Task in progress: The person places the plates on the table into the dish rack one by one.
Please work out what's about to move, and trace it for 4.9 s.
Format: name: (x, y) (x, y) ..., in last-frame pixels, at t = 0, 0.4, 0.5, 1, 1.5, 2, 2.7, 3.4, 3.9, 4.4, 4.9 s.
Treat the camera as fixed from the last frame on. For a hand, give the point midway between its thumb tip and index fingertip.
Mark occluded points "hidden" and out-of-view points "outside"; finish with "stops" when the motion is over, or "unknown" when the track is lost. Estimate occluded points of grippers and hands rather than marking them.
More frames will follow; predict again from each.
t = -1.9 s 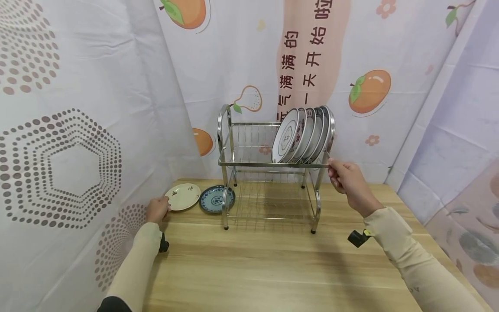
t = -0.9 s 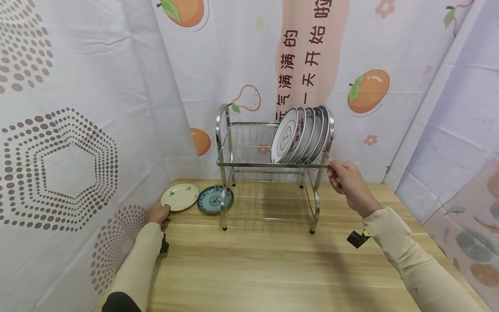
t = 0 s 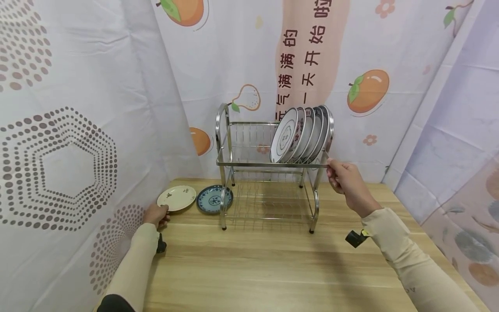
cream floral plate: (177, 198) (177, 199) (176, 199) (179, 194) (183, 192) (184, 193) (189, 197) (196, 202) (208, 205) (218, 209) (229, 214)
left hand: (162, 214) (161, 212) (161, 212) (161, 208) (162, 208) (162, 207) (165, 211) (172, 214) (183, 215) (195, 216) (206, 219)

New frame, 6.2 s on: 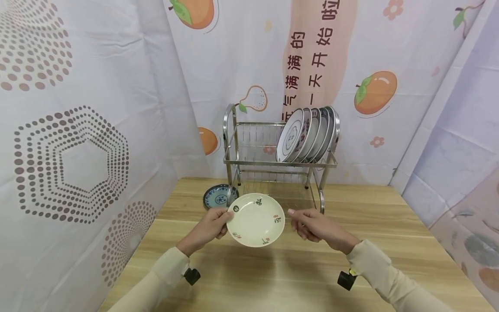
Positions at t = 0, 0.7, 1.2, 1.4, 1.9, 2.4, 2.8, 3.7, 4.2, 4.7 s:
cream floral plate: (256, 220) (264, 222) (274, 218) (278, 216) (284, 212) (287, 204) (290, 187) (288, 156) (287, 140) (283, 132)
left hand: (232, 220) (239, 223) (228, 192) (223, 175) (223, 163) stops
right hand: (292, 225) (288, 231) (298, 226) (302, 225) (306, 219) (311, 210) (315, 192) (315, 161) (311, 145) (308, 137)

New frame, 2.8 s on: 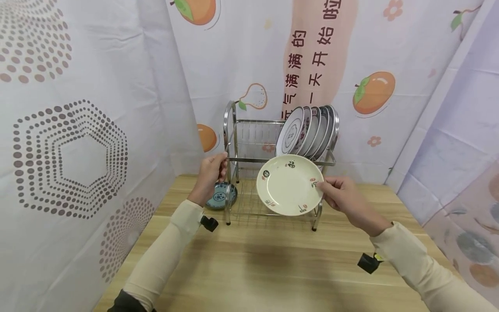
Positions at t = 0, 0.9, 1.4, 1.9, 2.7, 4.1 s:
cream floral plate: (290, 185) (289, 154) (288, 138) (285, 129) (275, 132) (270, 139)
right hand: (315, 190) (315, 159) (311, 144) (309, 135) (285, 136) (276, 146)

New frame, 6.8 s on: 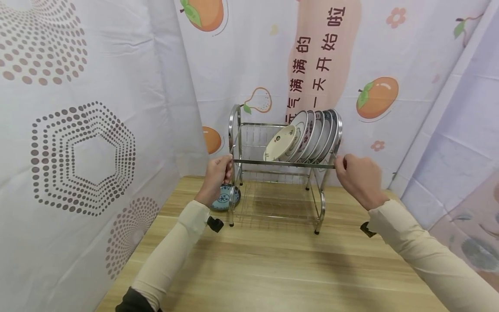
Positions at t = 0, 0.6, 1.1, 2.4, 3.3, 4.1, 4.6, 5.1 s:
blue patterned plate: (225, 198) (225, 198) (225, 198) (225, 198) (224, 195) (217, 193) (215, 190) (212, 185)
left hand: (227, 163) (227, 163) (216, 172) (204, 193) (204, 206) (200, 202) (198, 198) (193, 195)

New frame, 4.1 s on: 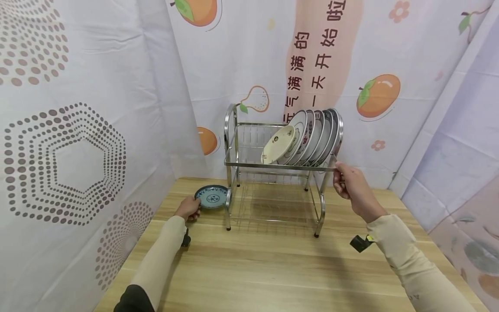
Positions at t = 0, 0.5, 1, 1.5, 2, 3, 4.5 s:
blue patterned plate: (213, 197) (210, 194) (207, 189) (200, 189) (199, 189) (201, 195) (225, 209)
left hand: (196, 205) (194, 201) (188, 198) (180, 200) (178, 201) (177, 206) (198, 216)

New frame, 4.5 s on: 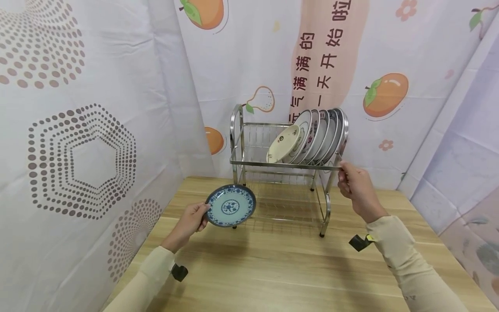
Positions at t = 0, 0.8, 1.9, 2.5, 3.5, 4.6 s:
blue patterned plate: (230, 205) (246, 210) (260, 217) (265, 219) (276, 216) (279, 199)
left hand: (205, 213) (221, 215) (235, 219) (240, 221) (228, 165) (228, 164)
right hand: (343, 170) (345, 172) (291, 226) (289, 228) (304, 224) (311, 204)

